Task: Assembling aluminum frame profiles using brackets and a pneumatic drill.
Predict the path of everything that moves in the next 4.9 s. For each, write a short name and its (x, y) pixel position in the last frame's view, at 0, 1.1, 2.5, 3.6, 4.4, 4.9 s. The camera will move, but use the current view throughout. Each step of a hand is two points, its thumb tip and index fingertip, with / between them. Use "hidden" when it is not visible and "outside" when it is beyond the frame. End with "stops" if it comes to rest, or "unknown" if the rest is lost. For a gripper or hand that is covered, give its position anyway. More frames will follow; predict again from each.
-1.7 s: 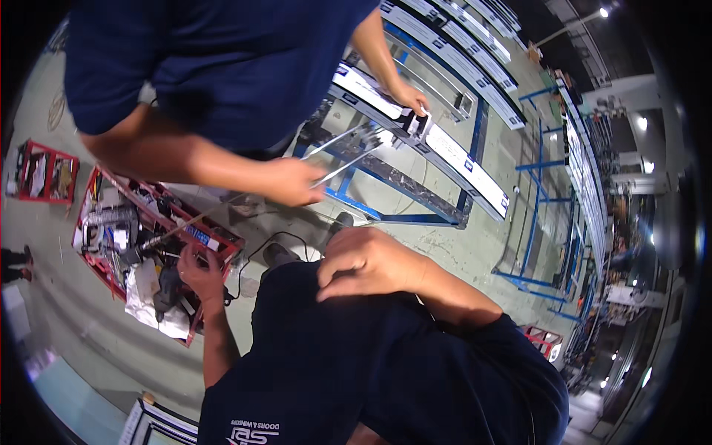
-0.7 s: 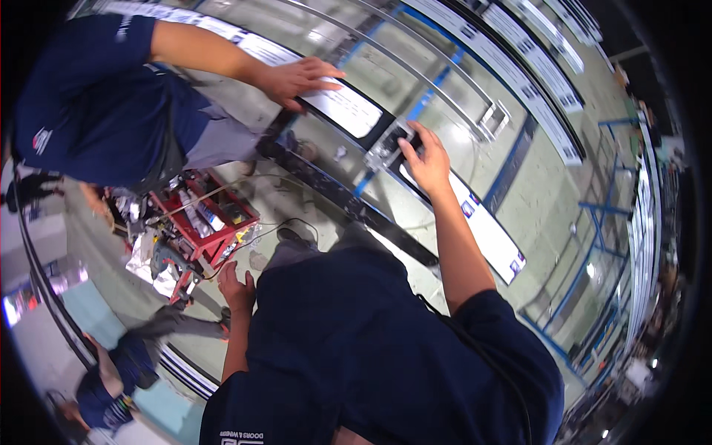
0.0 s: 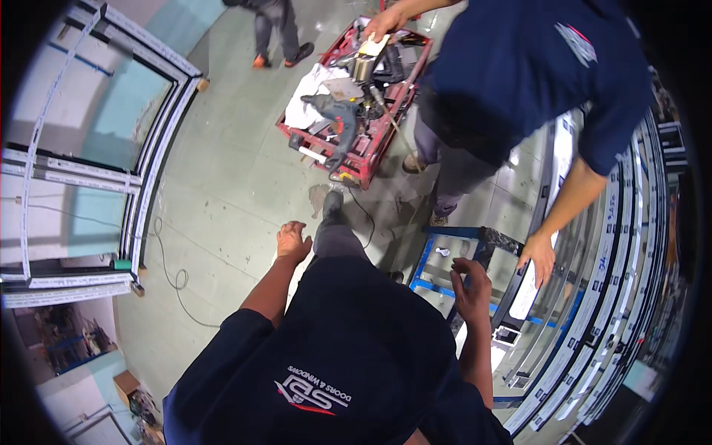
grey pneumatic drill with air hose: (365, 69) (365, 69) (133, 187) (219, 155) (276, 156) (301, 237)
left hand: (309, 238)/(304, 225) (243, 209)/(233, 197) (147, 176)/(153, 158) (212, 125)/(212, 121) (251, 162)/(260, 147) (275, 283)/(276, 280)
right hand: (455, 274)/(458, 262) (367, 89)/(378, 97) (418, 269)/(428, 256) (379, 160)/(389, 159) (372, 211)/(378, 203) (362, 373)/(365, 372)

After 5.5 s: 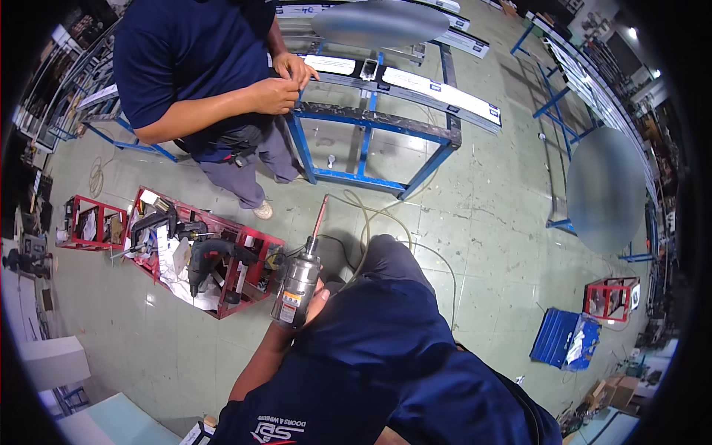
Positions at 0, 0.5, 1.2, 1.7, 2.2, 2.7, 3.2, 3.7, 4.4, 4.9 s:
grey pneumatic drill with air hose: (297, 289) (270, 282) (348, 199) (345, 159) (352, 132) (351, 127) (348, 139) (353, 135) (354, 104) (357, 130)
small metal screws: hidden hidden (402, 68) (393, 61) (386, 61) (387, 62) (380, 60) (373, 59) stops
left hand: (322, 293)/(317, 289) (299, 277)/(292, 274) (366, 189)/(346, 186) (367, 153)/(355, 145) (365, 129)/(356, 126) (367, 129)/(361, 121) (371, 138)/(358, 132) (367, 135)/(361, 127) (374, 106)/(345, 95) (374, 123)/(334, 120)
right hand: (440, 339)/(440, 333) (425, 227)/(427, 225) (405, 66)/(403, 65) (387, 63)/(386, 53) (382, 64)/(382, 56) (383, 64)/(382, 56) (377, 59)/(374, 49) (372, 62)/(364, 53) stops

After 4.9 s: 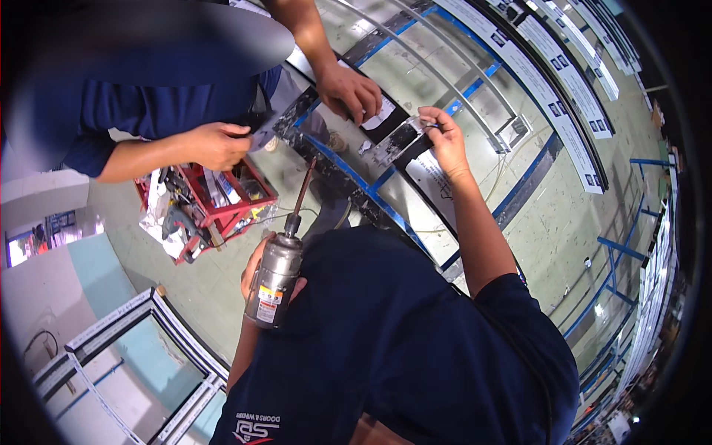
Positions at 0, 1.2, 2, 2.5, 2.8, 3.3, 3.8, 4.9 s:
grey pneumatic drill with air hose: (275, 279) (376, 105) (390, 100) (388, 98) (389, 98) (391, 96) stops
small metal screws: (429, 123) hidden hidden (415, 126) (413, 127) (419, 127) (416, 127) hidden
left hand: (302, 280)/(272, 238) (381, 146)/(380, 138) (390, 145)/(386, 141) (387, 146)/(379, 145) (386, 147)/(379, 146) (394, 150)/(385, 149) (390, 154)/(382, 154) (393, 148)/(384, 150)
right hand: (427, 130)/(421, 110) (408, 129)/(403, 118) (408, 128)/(405, 118) (408, 132)/(410, 115) (408, 135)/(410, 115) (407, 141)/(409, 115) (413, 130)/(411, 115) (420, 130)/(412, 114)

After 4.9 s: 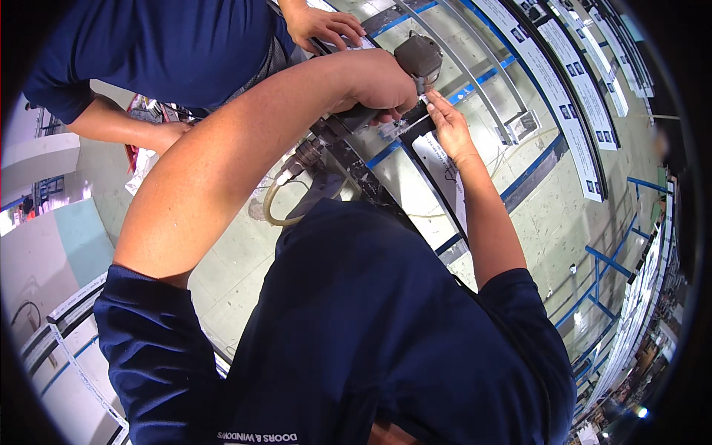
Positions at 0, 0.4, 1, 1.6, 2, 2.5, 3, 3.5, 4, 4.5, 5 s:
grey pneumatic drill with air hose: (418, 59) (418, 59) (412, 59) (414, 62) (411, 60) (411, 67) (384, 64) (351, 84) (328, 192) (320, 205) (337, 201)
small metal screws: hidden hidden (446, 117) hidden hidden hidden hidden hidden (419, 98) (460, 72) (461, 96)
left hand: (411, 114)/(401, 115) (410, 115)/(400, 114) (404, 114)/(396, 113) (403, 116)/(397, 114) (405, 113)/(396, 111) (399, 112)/(392, 107) (386, 109)/(380, 104) (365, 123)/(365, 112) (327, 218)/(329, 170) (320, 226)/(326, 181) (334, 226)/(338, 181)
right hand: (432, 106)/(425, 89) (439, 102)/(432, 86) (449, 117)/(446, 108) (419, 102)/(421, 92) (418, 100)/(421, 93) (426, 103)/(423, 90) (428, 94)/(418, 91) (428, 94)/(419, 93) (418, 101)/(417, 92) (458, 74)/(448, 67) (465, 119)/(461, 119)

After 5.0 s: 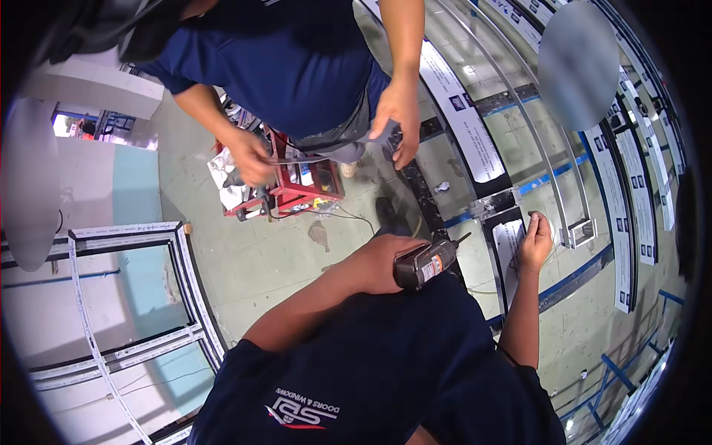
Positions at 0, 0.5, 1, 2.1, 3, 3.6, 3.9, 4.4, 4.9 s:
grey pneumatic drill with air hose: (425, 263) (415, 266) (419, 265) (407, 250) (408, 258) (407, 272) (409, 275) (406, 273) (464, 220)
small metal screws: (540, 198) (534, 216) (533, 218) hidden hidden (538, 210) (523, 190) (508, 180) (509, 185)
left hand: (416, 282)/(431, 246) (408, 287)/(426, 249) (409, 279)/(426, 245) (401, 261)/(412, 231) (399, 268)/(414, 237) (400, 288)/(413, 250) (401, 292)/(416, 254) (399, 293)/(413, 253) (460, 243)/(471, 197)
right hand: (537, 219)/(534, 217) (537, 218)/(532, 217) (537, 219)/(531, 220) (532, 218)/(531, 221) (519, 214)/(528, 236) (539, 210)/(533, 210) (525, 196)/(525, 186) (512, 187)/(512, 179) (509, 191)/(512, 184)

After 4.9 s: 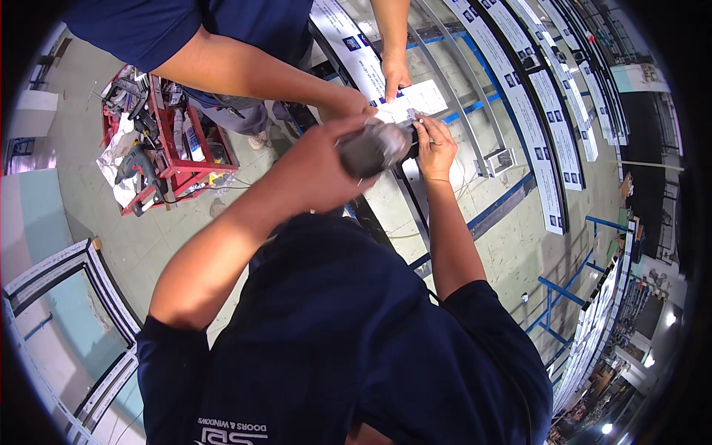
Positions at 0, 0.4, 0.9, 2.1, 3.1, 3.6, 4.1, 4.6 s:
grey pneumatic drill with air hose: (374, 149) (413, 101) (433, 102) (439, 97) (450, 99) stops
left hand: (374, 176)/(378, 124) (407, 136)/(400, 126) (416, 136)/(411, 128) (410, 135)/(411, 127) (415, 132)/(410, 131) stops

